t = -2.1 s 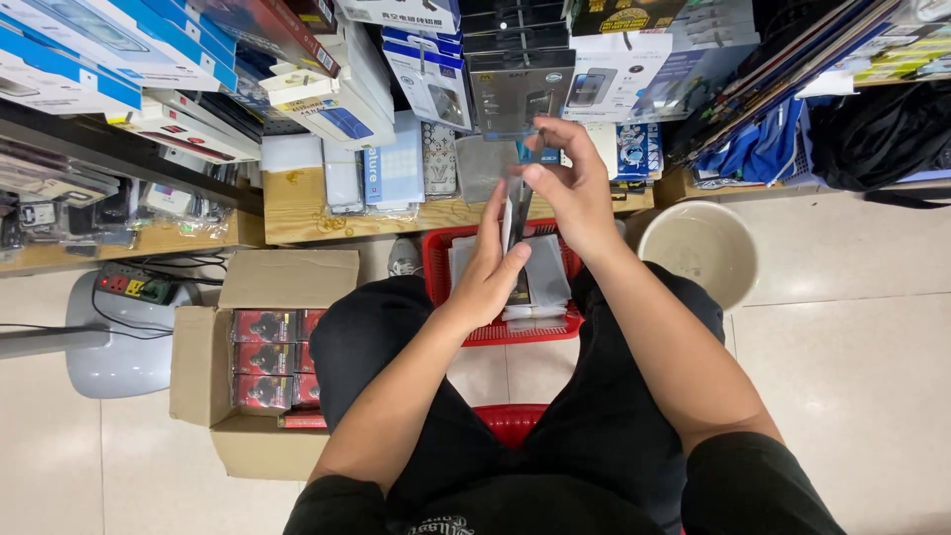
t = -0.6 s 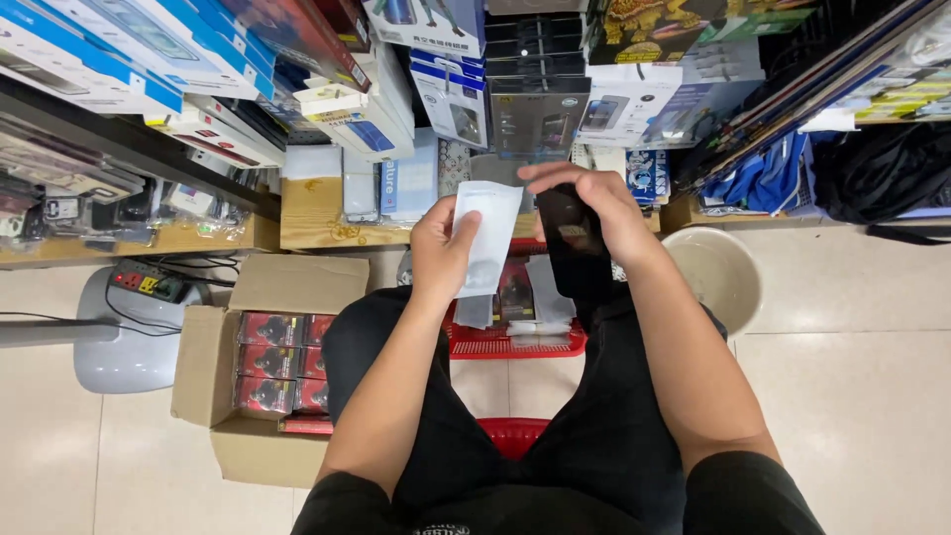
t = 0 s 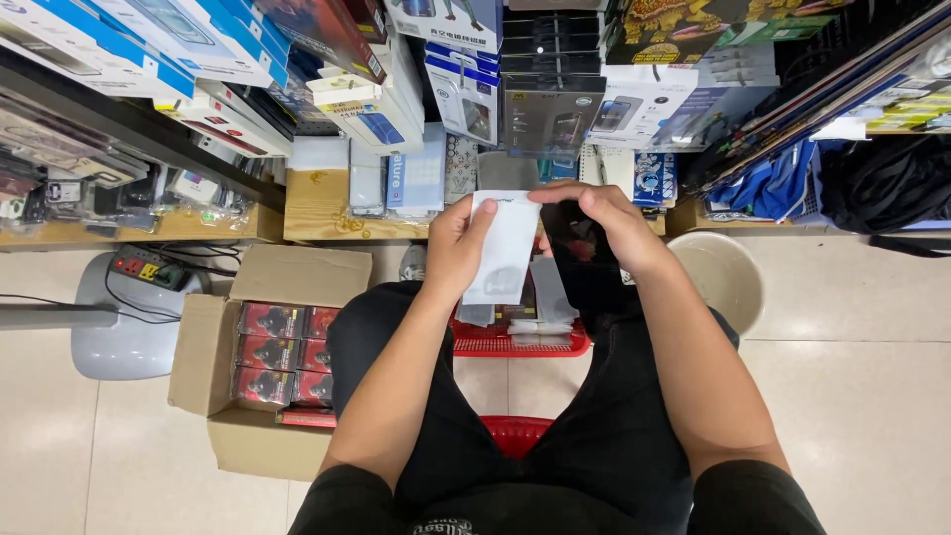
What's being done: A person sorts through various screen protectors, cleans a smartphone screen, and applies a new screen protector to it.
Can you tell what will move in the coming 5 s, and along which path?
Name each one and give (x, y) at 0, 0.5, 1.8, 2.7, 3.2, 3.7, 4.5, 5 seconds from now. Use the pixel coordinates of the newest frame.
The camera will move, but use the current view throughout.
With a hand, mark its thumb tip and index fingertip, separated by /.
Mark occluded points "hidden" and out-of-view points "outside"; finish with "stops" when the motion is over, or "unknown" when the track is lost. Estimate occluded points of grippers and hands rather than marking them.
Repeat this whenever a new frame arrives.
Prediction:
white paper sleeve: (501, 248) (513, 273) (527, 281) (530, 307) (530, 309) (546, 306) (529, 273) (508, 252)
black glass screen protector: (581, 256) (631, 200) (636, 202) (633, 207) (633, 210) (623, 203) (547, 214) hidden
left hand: (491, 206)/(499, 214) (522, 236)/(518, 241) (544, 269)/(540, 240) (558, 286)/(553, 269) (558, 284)/(552, 265) (557, 266)/(556, 262) (514, 222)/(515, 220) (493, 204)/(492, 200)
right hand: (586, 191)/(541, 197) (717, 122)/(639, 115) (733, 126)/(643, 121) (719, 132)/(626, 135) (716, 132)/(624, 137) (707, 127)/(619, 127) (589, 166)/(542, 181) (519, 221)/(511, 193)

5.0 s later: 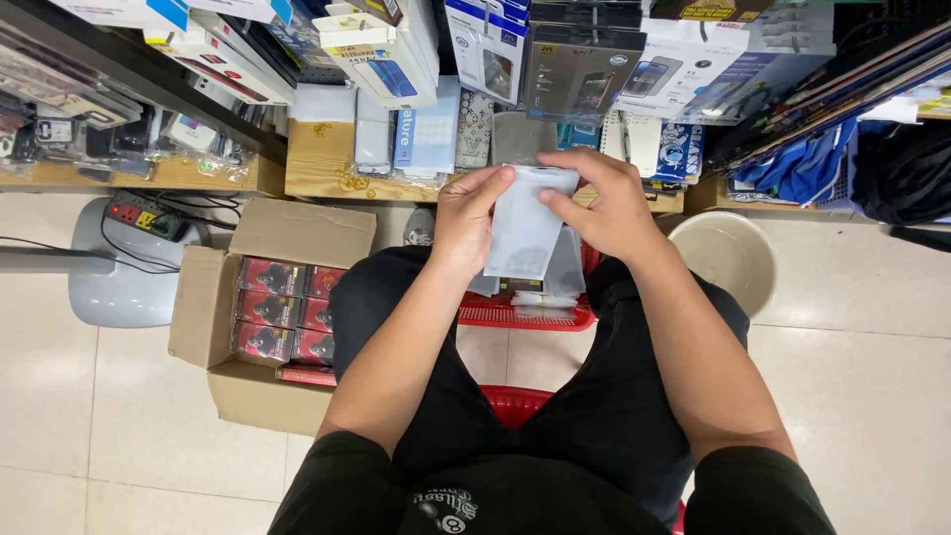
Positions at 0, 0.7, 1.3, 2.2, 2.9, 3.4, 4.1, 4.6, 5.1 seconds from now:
white paper sleeve: (528, 223) (481, 202) (517, 222) stops
white paper sleeve: (565, 265) (565, 265) (565, 265) (562, 252) (471, 152) (476, 174) (544, 229) (560, 234) (575, 270)
black glass screen protector with eagle print: hidden hidden hidden hidden hidden hidden (578, 157) (593, 166) (605, 186)
left hand: (514, 170)/(513, 165) (469, 141)/(455, 127) (477, 154)/(469, 132) (507, 175)/(499, 148) (495, 148)/(493, 118) (440, 146)/(530, 139) (524, 199)/(570, 196) (573, 228)/(604, 229) (548, 235)/(613, 254)
right hand: (543, 191)/(537, 159) (521, 206)/(516, 193) (512, 271)/(505, 270) (565, 275)/(578, 259) (496, 215)/(497, 193) (494, 246)/(491, 219) (596, 195)/(597, 186) (614, 189)/(623, 187) (653, 211)/(595, 134)

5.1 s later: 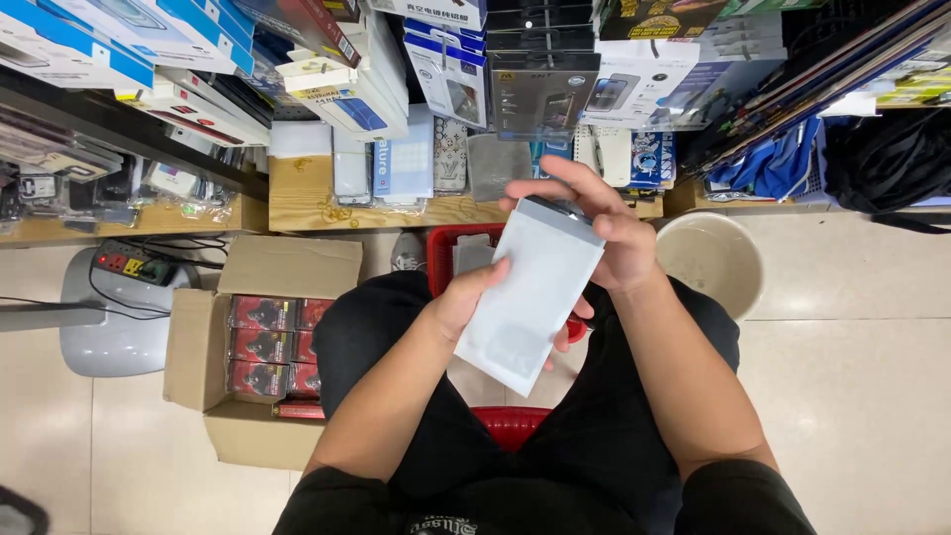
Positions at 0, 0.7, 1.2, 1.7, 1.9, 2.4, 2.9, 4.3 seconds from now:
white paper sleeve: (529, 296) (535, 295) (549, 331) (501, 322) (504, 292) (474, 249) (461, 239) (388, 202)
black glass screen protector with eagle print: (559, 208) (577, 205) (652, 190) (605, 216) (551, 248) (501, 240) (488, 233) (424, 197)
left hand: (508, 260)/(575, 272) (552, 296)/(580, 278) (541, 341)/(592, 323) (525, 252)/(586, 292) (506, 226)/(587, 267) (458, 215)/(542, 223) (438, 212)/(514, 207) (376, 178)/(450, 163)
right hand: (605, 229)/(545, 159) (594, 180)/(592, 188) (759, 106)/(681, 101) (701, 117)/(627, 123) (622, 140)/(551, 160) (582, 151)/(582, 138) (571, 208)/(580, 188) (462, 347)/(432, 293)

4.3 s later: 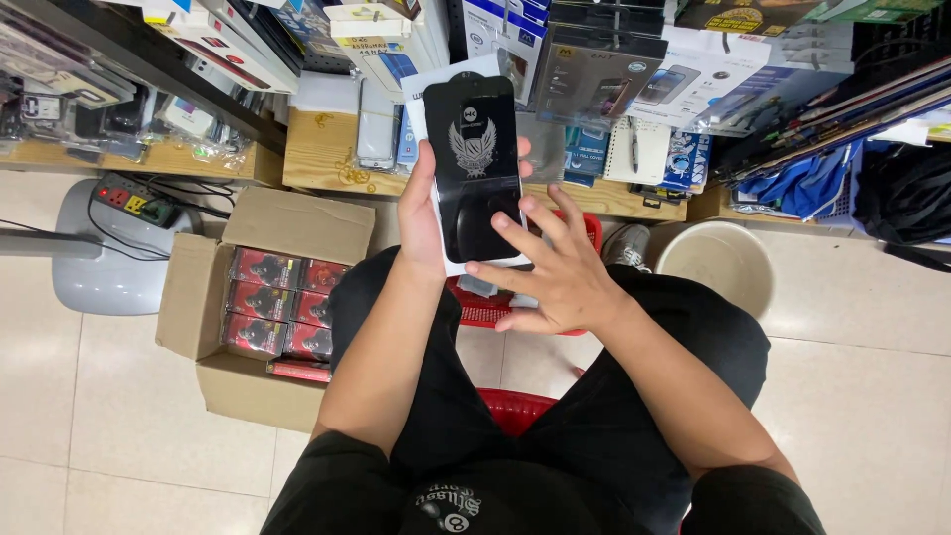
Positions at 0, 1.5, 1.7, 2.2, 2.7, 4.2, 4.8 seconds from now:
white paper sleeve: (462, 166) (453, 164) (453, 164) (538, 217) (518, 205) (534, 222) (472, 171)
black glass screen protector with eagle print: (474, 168) (456, 162) (457, 164) (543, 221) (527, 217) (530, 241) (469, 178)
left hand: (427, 141)/(507, 135) (403, 138)/(478, 122) (408, 137)/(482, 118) (508, 195)/(559, 176) (483, 177)/(547, 170) (509, 187)/(563, 201) (438, 142)/(490, 125)
right hand: (493, 328)/(469, 269) (502, 309)/(477, 247) (529, 288)/(514, 217) (545, 239)/(559, 148) (519, 310)/(486, 239) (578, 261)/(573, 163) (521, 343)/(496, 250)

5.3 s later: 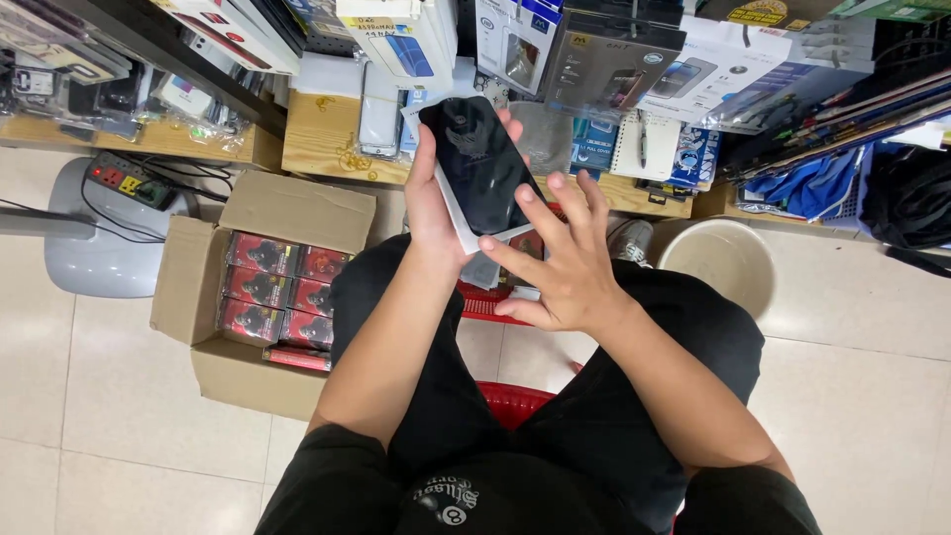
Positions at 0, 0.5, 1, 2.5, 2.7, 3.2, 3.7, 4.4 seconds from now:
white paper sleeve: (465, 172) (469, 175) (477, 185) (567, 234) (566, 225) (515, 185) (521, 183) (529, 186)
black glass screen protector with eagle print: (480, 165) (480, 164) (500, 169) (590, 220) (595, 219) (677, 213) (675, 211) (664, 212)
left hand: (425, 127)/(490, 109) (419, 125)/(494, 114) (482, 137)/(455, 97) (605, 281)/(575, 151) (606, 282)/(578, 157) (556, 201)/(503, 116) (558, 200)/(509, 121) (567, 209)/(520, 129)
right hand: (496, 319)/(478, 248) (536, 288)/(524, 213) (539, 319)/(515, 246) (627, 249)/(598, 180) (610, 217)/(611, 137) (753, 178)/(680, 102) (774, 167)/(724, 103) (758, 175)/(704, 113)

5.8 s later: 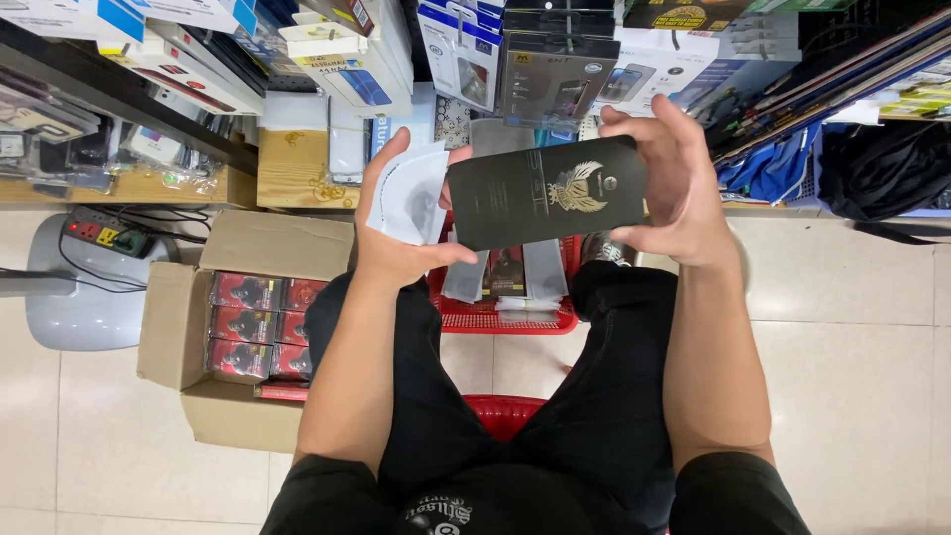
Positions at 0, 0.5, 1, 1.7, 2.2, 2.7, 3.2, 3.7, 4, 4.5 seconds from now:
white paper sleeve: (409, 195) (407, 217) (407, 197) (391, 188) (390, 193) (399, 178) (397, 184) (409, 172) (415, 169) (433, 168)
black glass screen protector with eagle print: (547, 192) (513, 195) (514, 182) (510, 184) (512, 181) (515, 179) (508, 175) (520, 173) (519, 175) (526, 177)
left hand: (464, 263)/(403, 133) (470, 265)/(422, 160) (466, 231)/(404, 137) (457, 227)/(342, 121) (462, 232)/(348, 130) (465, 220)/(356, 115) (462, 221)/(356, 127) (471, 212)/(373, 110) (472, 210)/(384, 106) (478, 216)/(418, 105)
right hand: (615, 229)/(657, 101) (554, 218)/(588, 117) (558, 210)/(615, 117) (556, 216)/(630, 127) (556, 215)/(629, 119) (558, 221)/(644, 126) (556, 207)/(624, 123) (567, 214)/(647, 121) (565, 215)/(640, 134) (563, 211)/(631, 117)

